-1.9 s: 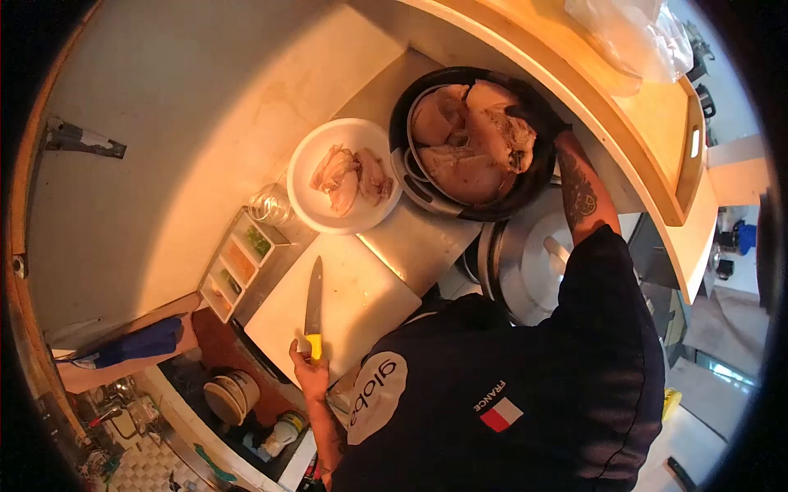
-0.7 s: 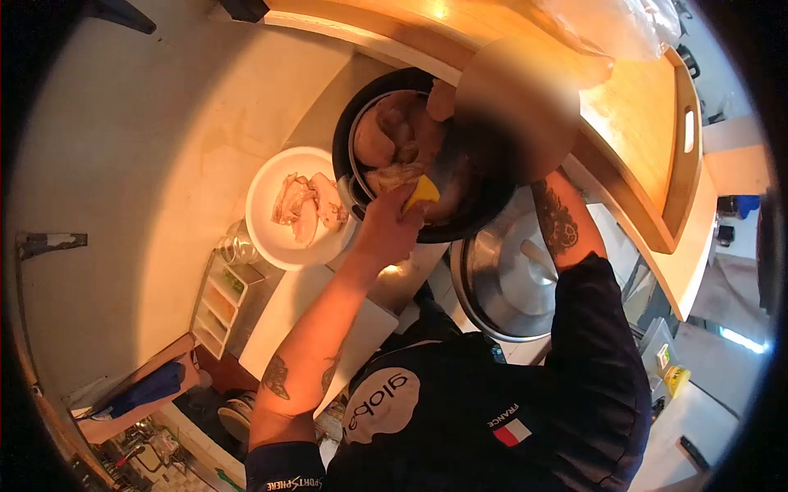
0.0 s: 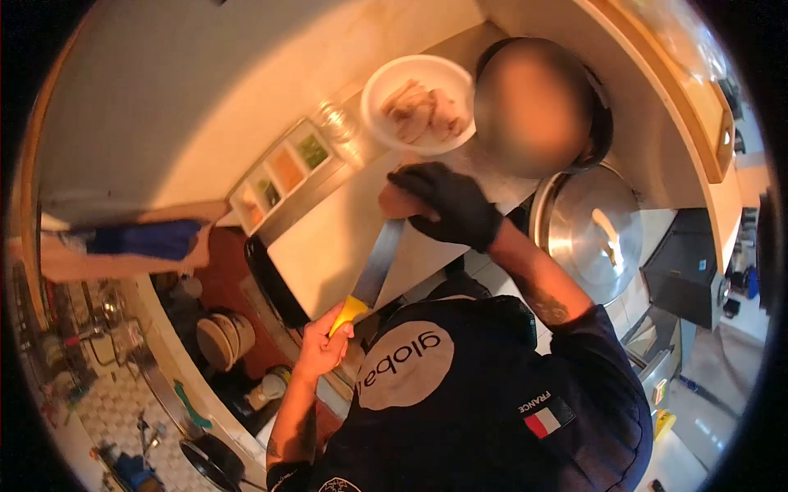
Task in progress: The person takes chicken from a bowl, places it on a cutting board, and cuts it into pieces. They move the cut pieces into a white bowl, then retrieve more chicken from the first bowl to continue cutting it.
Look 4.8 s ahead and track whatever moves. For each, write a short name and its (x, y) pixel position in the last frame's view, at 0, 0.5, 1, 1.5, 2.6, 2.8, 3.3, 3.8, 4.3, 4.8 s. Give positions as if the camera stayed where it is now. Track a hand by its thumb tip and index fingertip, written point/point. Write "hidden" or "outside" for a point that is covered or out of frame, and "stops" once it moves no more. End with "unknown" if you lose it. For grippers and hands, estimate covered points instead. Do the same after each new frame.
yellow-handled knife: (372, 277) (295, 308) (332, 307) (308, 293) (330, 298) (331, 298) (330, 305) (325, 294) (314, 294) (338, 301)
large chicken breast: (404, 197) (348, 254) (353, 251) (336, 219) (355, 257) (350, 257) (334, 268) (340, 249) (369, 247) (371, 243)
left hand: (350, 326)/(349, 298) (281, 340)/(284, 322) (330, 334)/(327, 319) (314, 324)/(310, 310) (331, 330)/(326, 313) (330, 329)/(325, 314) (334, 330)/(326, 316) (332, 326)/(322, 312) (313, 330)/(307, 314) (339, 325)/(333, 311)
right hand: (420, 217)/(400, 176) (377, 234)/(354, 215) (353, 227)/(363, 215) (348, 236)/(342, 204) (346, 254)/(354, 228) (340, 261)/(345, 225) (352, 299)/(344, 261) (358, 281)/(352, 245) (378, 235)/(378, 205) (379, 230)/(389, 211)

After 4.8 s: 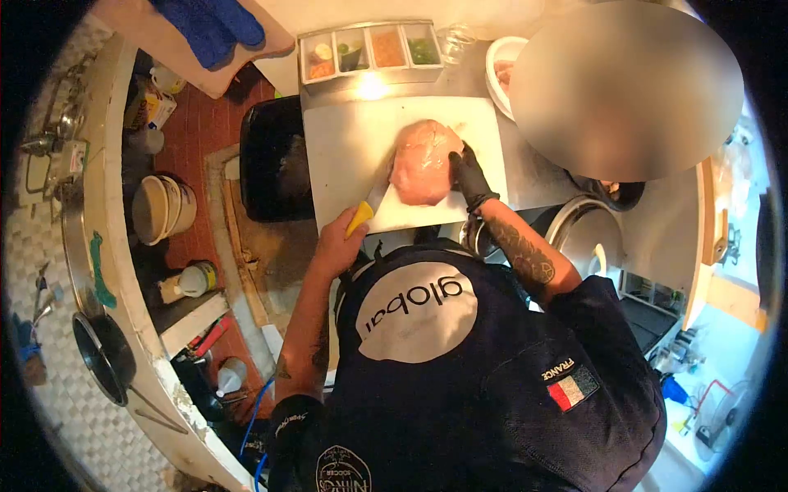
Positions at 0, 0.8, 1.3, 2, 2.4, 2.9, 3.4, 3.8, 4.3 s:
yellow-handled knife: (373, 199) (336, 183) (366, 216) (354, 202) (349, 188) (373, 237) (323, 235) (367, 183) (371, 179)
large chicken breast: (425, 162) (413, 160) (421, 163) (409, 161) (408, 160) (438, 166) (434, 152) (429, 151) (422, 152)
left hand: (363, 225)/(356, 208) (319, 211)/(321, 204) (356, 248)/(354, 241) (343, 240)/(338, 233) (336, 214)/(331, 226) (354, 273)/(348, 281) (312, 269)/(300, 257) (352, 208)/(342, 195) (356, 223)/(346, 207)
right hand: (448, 153)/(456, 144) (447, 161)/(446, 155) (457, 171)/(454, 158) (427, 170)/(428, 158) (426, 154)/(423, 141) (437, 130)/(427, 123) (426, 125)/(409, 105) (439, 182)/(465, 130) (426, 165)/(445, 127)

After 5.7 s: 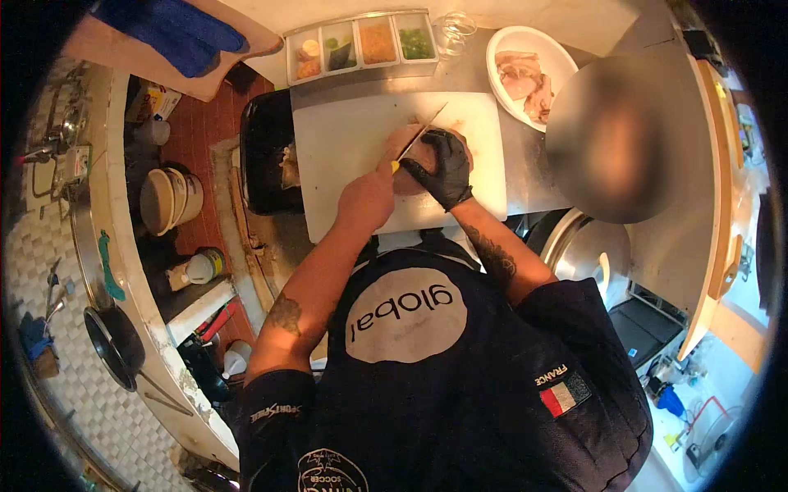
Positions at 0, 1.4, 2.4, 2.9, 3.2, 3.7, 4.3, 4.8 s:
yellow-handled knife: (409, 146) (290, 234) (344, 200) (380, 188) (390, 196) (392, 192) (418, 147) (407, 159)
large chicken breast: (416, 157) (433, 167) (427, 166) (420, 167) stops
left hand: (385, 187)/(376, 179) (295, 274)/(300, 276) (327, 243)/(322, 233) (356, 234)/(347, 221) (367, 240)/(357, 226) (368, 240)/(354, 234) (394, 188)/(388, 183) (384, 196)/(377, 192)
right hand: (407, 163)/(426, 136) (408, 124)/(402, 94) (435, 157)/(449, 125) (423, 171)/(440, 144) (417, 164)/(435, 144) stops

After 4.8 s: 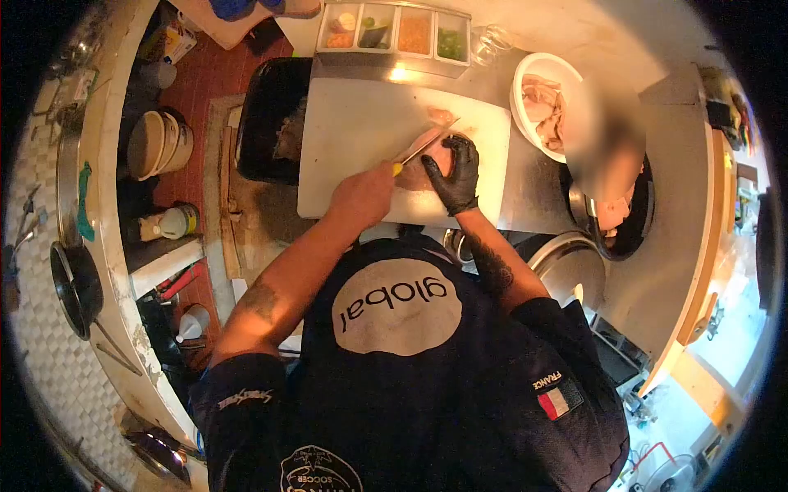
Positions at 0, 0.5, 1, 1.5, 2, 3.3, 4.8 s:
yellow-handled knife: (417, 151) (386, 170) (306, 159) (266, 256) (179, 194) (400, 187) (427, 160)
curved chicken slice: hidden (402, 142) (395, 140) (415, 123) (371, 136) (354, 115) (354, 115)
left hand: (386, 182)/(380, 177) (355, 200)/(346, 192) (293, 196)/(287, 200) (267, 299)/(266, 296) (167, 245)/(158, 235) (368, 227)/(362, 205) (400, 189)/(391, 181)
right hand: (425, 158)/(445, 142) (440, 143)/(455, 130) (410, 144)/(401, 112) (432, 135)/(430, 117) (374, 132)/(360, 113) (434, 173)/(453, 157) (427, 170)/(446, 152)

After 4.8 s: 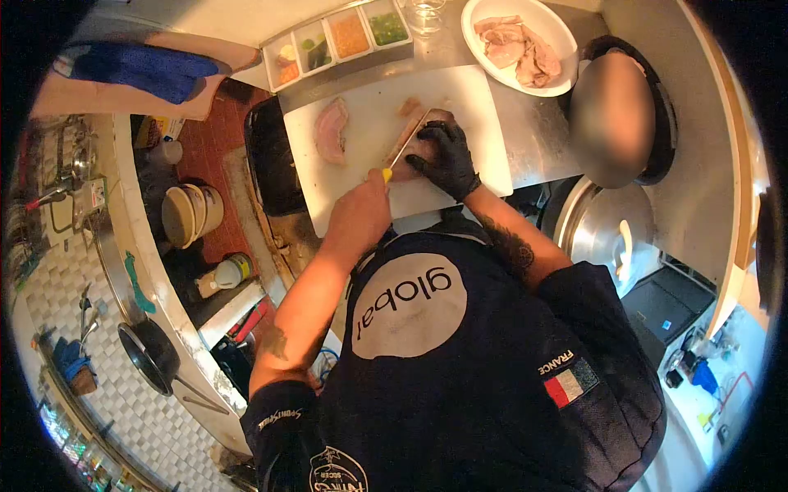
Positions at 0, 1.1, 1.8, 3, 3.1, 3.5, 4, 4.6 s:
yellow-handled knife: (401, 150) (380, 184) (297, 223) (286, 258) (269, 281) (247, 338) (252, 349) (271, 323)
long chicken slice: hidden (393, 150) (381, 151) (305, 160) (262, 193) (136, 351) (154, 352) (154, 352)
left hand: (386, 188)/(376, 183) (361, 226)/(351, 221) (313, 258)/(313, 256) (305, 288)/(305, 287) (290, 303)/(293, 302) (261, 349)/(266, 349) (261, 356)/(268, 356) (286, 334)/(289, 333)
right hand: (411, 158)/(422, 134) (416, 159)/(425, 135) (394, 151)/(377, 133) (283, 161)/(283, 155) (244, 195)/(244, 187) (127, 347)/(129, 344) (130, 353)/(131, 348) (203, 137)/(212, 116)

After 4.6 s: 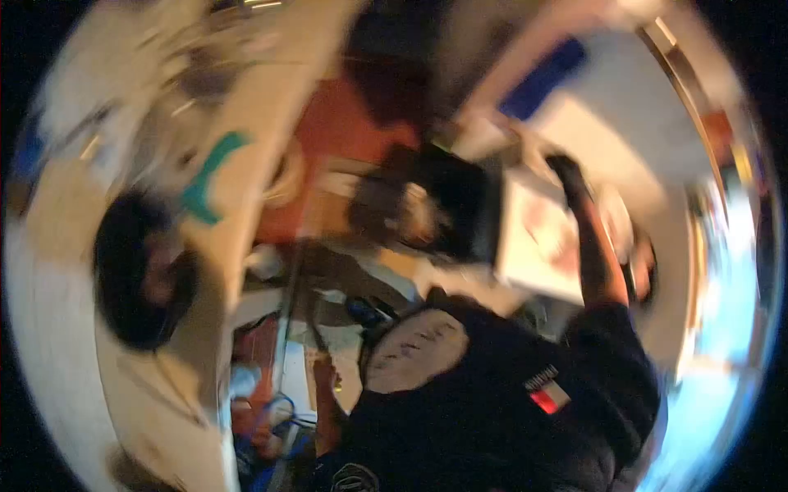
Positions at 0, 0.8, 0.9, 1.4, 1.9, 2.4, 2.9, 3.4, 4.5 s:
yellow-handled knife: (316, 338) (383, 320) (386, 324) (402, 305) (474, 238) (581, 250) (574, 249) stops
curved chicken slice: (537, 216) (548, 213) (563, 211) (636, 222) (647, 230) stops
left hand: (334, 358)/(333, 359) (388, 345)/(385, 351) (389, 345)/(386, 351) (402, 321)/(397, 327) (480, 260)/(471, 262) (571, 262)/(569, 252) (565, 261)/(561, 250) (568, 264)/(564, 254) (565, 257)/(559, 251)
right hand: (542, 160)/(540, 153) (538, 209)/(534, 205) (554, 210)/(547, 207) (622, 222)/(620, 220) (571, 265)/(588, 243) (567, 254)/(585, 246) (573, 248)/(579, 247) stops

